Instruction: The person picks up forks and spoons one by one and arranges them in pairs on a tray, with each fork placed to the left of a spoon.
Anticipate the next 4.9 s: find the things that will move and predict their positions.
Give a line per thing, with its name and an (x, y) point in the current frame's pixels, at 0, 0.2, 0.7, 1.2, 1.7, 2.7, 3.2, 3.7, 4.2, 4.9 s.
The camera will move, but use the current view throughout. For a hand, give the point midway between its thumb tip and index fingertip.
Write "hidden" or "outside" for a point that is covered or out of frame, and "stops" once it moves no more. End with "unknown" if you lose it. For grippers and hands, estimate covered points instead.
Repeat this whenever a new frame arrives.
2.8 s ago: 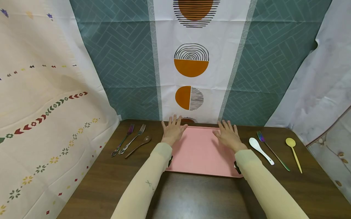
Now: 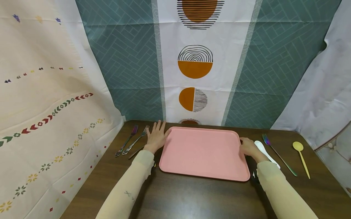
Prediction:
ornate silver fork: (136, 141) (136, 141) (136, 141) (136, 141) (136, 141) (143, 138) (143, 138) (143, 138) (143, 137) (151, 135)
left hand: (166, 126) (164, 125) (154, 125) (143, 131) (141, 135) (138, 139) (139, 139) (138, 138) (138, 137) (146, 131)

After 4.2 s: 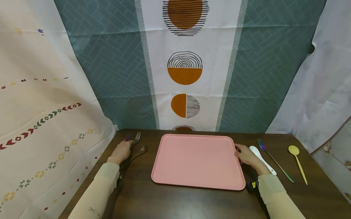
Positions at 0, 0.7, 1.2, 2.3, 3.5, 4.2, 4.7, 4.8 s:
ornate silver fork: (132, 147) (140, 145) (143, 144) (152, 149) (161, 149) (164, 154) stops
left hand: (130, 146) (138, 140) (142, 140) (152, 143) (162, 145) (165, 150) (164, 153) (164, 153)

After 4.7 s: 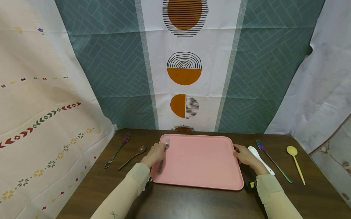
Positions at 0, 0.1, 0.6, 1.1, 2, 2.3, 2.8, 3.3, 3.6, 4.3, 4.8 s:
left hand: (163, 153) (163, 153) (164, 153) (164, 153) (162, 149) (159, 146) (152, 145) (147, 145) (144, 146) (137, 152) (134, 155)

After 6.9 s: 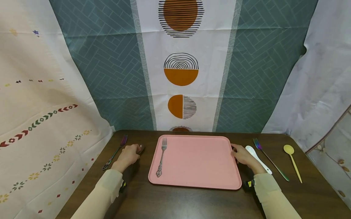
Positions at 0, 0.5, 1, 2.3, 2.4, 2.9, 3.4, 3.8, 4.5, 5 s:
dark wooden spoon: (133, 158) (138, 155) (143, 154) (165, 158) (166, 158) (167, 159) stops
left hand: (137, 154) (144, 150) (150, 148) (165, 154) (166, 155) (168, 157) (168, 157) (167, 158) (168, 157) (166, 153)

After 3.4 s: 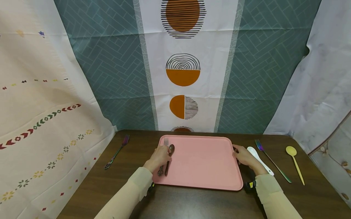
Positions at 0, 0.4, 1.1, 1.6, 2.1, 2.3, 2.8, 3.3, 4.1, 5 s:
left hand: (169, 157) (169, 157) (170, 157) (167, 153) (159, 151) (158, 151) (152, 151) (147, 147) (133, 143) (120, 146)

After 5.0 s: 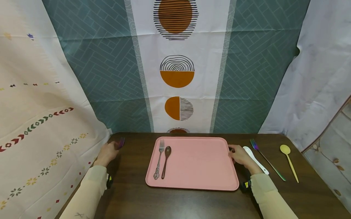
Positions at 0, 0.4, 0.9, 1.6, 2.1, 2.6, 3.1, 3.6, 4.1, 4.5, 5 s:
ornate purple fork: (112, 155) (113, 155) (113, 155) (113, 155) (116, 153) (126, 151) (135, 151) (144, 151) (153, 150) (160, 151) (168, 153)
left hand: (115, 148) (115, 150) (114, 151) (114, 151) (116, 149) (128, 146) (137, 145) (145, 146) (154, 145) (162, 146) (169, 148)

